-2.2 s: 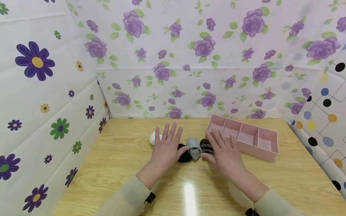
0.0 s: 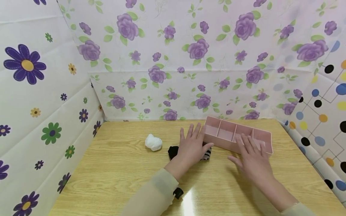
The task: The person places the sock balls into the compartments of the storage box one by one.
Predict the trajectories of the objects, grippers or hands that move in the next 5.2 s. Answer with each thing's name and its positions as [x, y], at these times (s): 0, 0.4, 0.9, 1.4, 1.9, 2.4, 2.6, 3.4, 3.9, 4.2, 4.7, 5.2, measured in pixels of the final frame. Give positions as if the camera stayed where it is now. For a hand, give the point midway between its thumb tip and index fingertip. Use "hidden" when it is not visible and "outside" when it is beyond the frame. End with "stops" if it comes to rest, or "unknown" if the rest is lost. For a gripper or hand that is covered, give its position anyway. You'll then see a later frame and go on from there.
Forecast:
pink four-compartment storage box: [237, 138] [237, 138] [237, 138] [237, 138] [237, 138] [237, 137] [236, 137] [228, 135] [221, 134] [218, 133] [213, 133] [208, 132]
right hand: [229, 145] [234, 144] [241, 145] [242, 146] [242, 148] [241, 148] [239, 148] [233, 144] [228, 144] [225, 142] [221, 141] [216, 139]

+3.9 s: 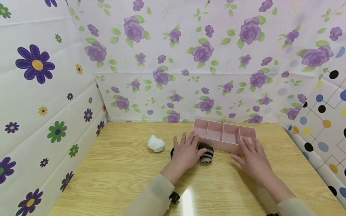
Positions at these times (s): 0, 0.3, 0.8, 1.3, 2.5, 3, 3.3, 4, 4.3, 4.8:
pink four-compartment storage box: [224, 137] [221, 136] [216, 135] [211, 134] [204, 134] stops
left hand: [199, 140] [196, 140] [192, 141] unknown
right hand: [231, 147] [228, 145] [224, 144] [219, 142] [214, 141] [218, 140] unknown

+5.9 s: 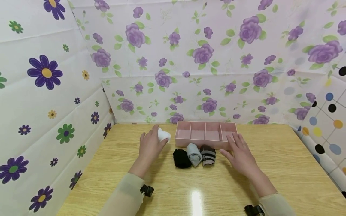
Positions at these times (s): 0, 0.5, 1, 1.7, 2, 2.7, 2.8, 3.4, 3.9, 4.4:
white sock ball: [163, 135] [169, 130] [177, 128] [184, 130] [184, 133] stops
left hand: [161, 132] [167, 128] [175, 125] [181, 127] [181, 126] [179, 130] [179, 130] [179, 140] [178, 147] [179, 152]

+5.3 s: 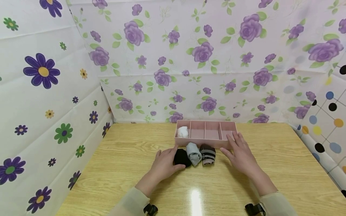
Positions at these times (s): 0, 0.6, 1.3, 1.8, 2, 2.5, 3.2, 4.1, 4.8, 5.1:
black sock ball: [182, 158] [182, 158] [180, 153] [181, 147] [183, 143] [189, 135] [194, 129] [199, 128] [201, 129] [197, 133]
left hand: [179, 153] [179, 155] [177, 150] [179, 144] [181, 140] [187, 133] [191, 127] [195, 126] stops

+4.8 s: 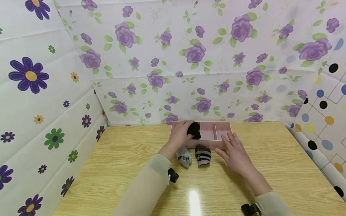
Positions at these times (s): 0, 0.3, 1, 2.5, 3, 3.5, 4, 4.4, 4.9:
left hand: [191, 127] [189, 126] [188, 127] [182, 147] [182, 151] stops

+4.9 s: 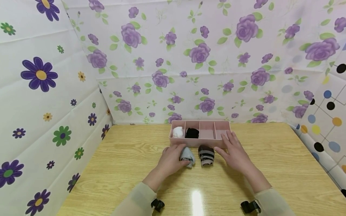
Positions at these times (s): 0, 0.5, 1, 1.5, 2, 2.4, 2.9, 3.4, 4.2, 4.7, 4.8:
light gray sock ball: [188, 157] [188, 156] [189, 150] [192, 142] [196, 134] [199, 130] [202, 128] [205, 129] [207, 130] stops
left hand: [186, 151] [186, 151] [188, 145] [190, 139] [195, 131] [198, 126] [200, 124] [202, 125] [205, 127] stops

